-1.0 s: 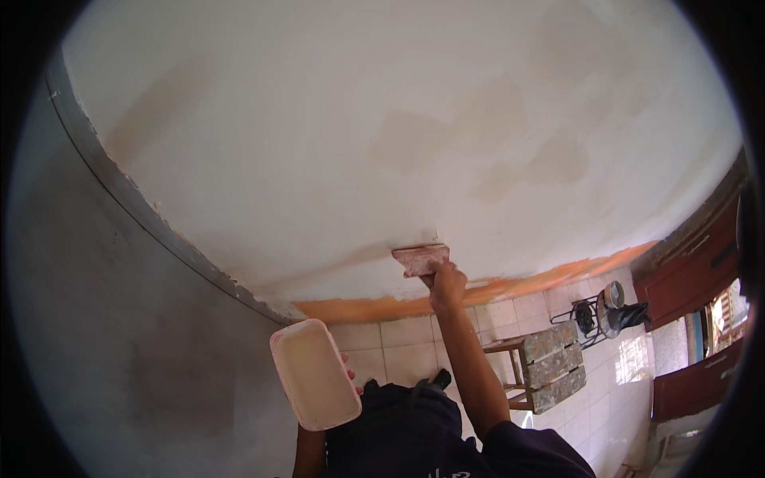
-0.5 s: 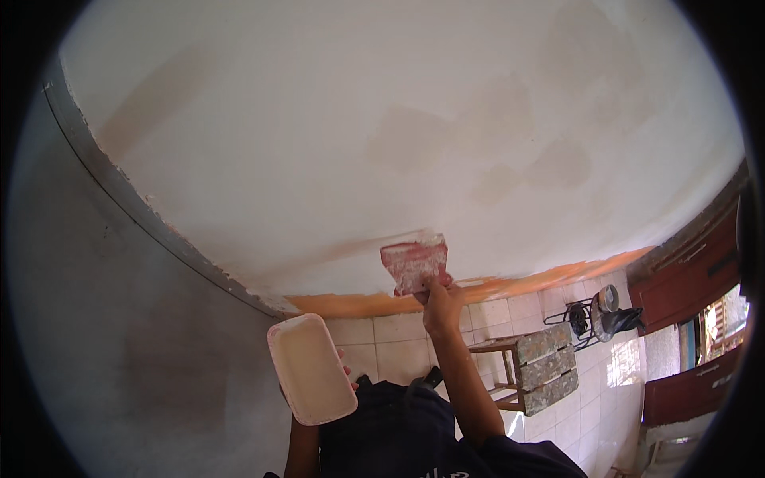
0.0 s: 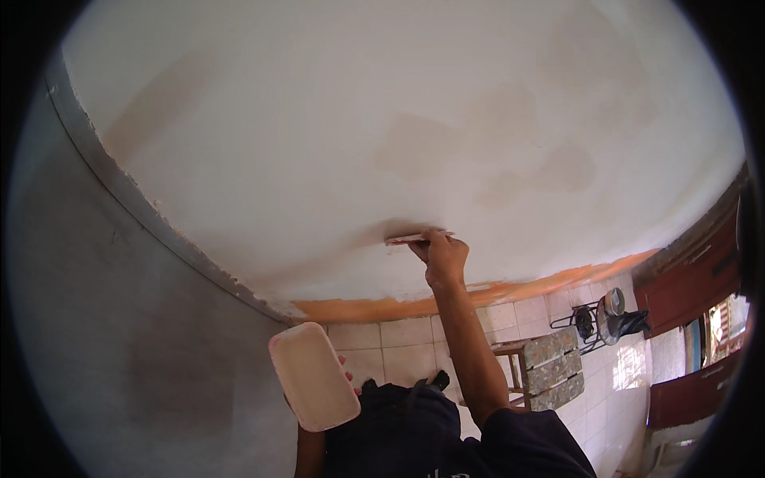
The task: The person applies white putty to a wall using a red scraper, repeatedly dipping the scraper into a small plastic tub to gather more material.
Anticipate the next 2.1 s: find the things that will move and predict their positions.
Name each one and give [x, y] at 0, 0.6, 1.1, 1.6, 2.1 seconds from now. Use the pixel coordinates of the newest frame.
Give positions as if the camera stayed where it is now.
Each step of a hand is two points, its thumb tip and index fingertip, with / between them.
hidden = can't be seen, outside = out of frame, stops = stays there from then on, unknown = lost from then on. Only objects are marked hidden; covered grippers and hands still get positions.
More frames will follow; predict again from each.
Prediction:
red putty scraper: [414, 239] [427, 258] [435, 275] [441, 230] [429, 269]
right hand: [425, 231]/[420, 232] [438, 260]/[434, 259] [450, 283]/[447, 278] [461, 229]/[454, 230] [436, 279]/[434, 275]

